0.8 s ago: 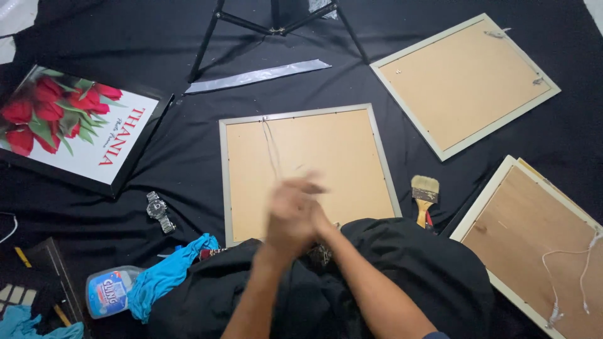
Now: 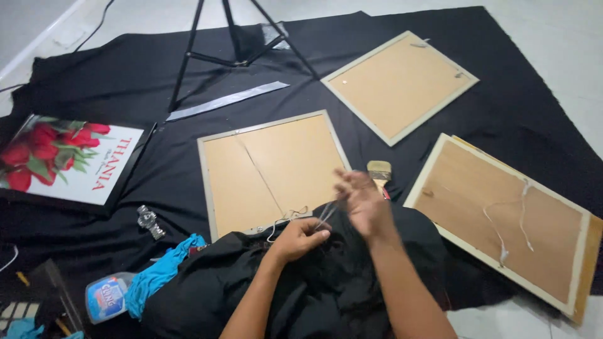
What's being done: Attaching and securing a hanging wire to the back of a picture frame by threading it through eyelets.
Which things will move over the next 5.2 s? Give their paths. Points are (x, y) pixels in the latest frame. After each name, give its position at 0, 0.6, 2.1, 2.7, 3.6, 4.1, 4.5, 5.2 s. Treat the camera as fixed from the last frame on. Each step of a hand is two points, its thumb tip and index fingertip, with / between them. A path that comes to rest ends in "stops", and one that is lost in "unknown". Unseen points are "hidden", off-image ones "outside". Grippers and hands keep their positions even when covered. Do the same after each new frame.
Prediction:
white hanging cord: (318, 221) (350, 262) (425, 203) stops
left hand: (326, 235)/(328, 233) (355, 238)/(353, 252) (329, 245)/(308, 233) (283, 237)/(273, 227) (223, 221)/(214, 224) (216, 215)/(210, 216) (228, 220)/(212, 216) (278, 219)/(276, 217)
right hand: (361, 175)/(352, 172) (375, 290)/(369, 224) (368, 200)/(373, 189) (308, 234)/(309, 225) (303, 218)/(304, 210) (303, 214)/(306, 210) (341, 183)/(345, 180) (359, 198)/(365, 199)

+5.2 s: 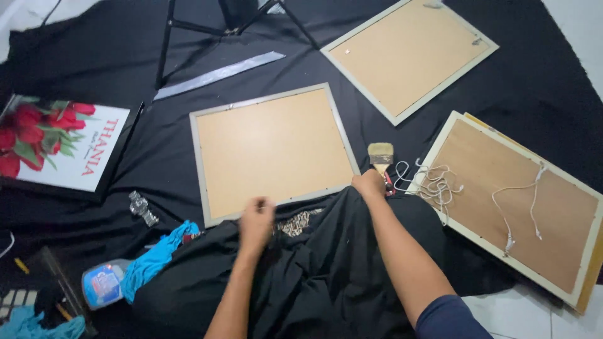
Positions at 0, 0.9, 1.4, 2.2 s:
silver-edged picture frame with tan backing: (273, 153) (277, 151) (278, 145) (273, 139)
left hand: (269, 204)/(268, 201) (202, 202)/(200, 204) (212, 200)/(209, 197) (246, 191)/(246, 189)
right hand: (358, 178)/(366, 180) (359, 164)/(361, 164) (356, 158)/(359, 159) (356, 158)/(351, 158)

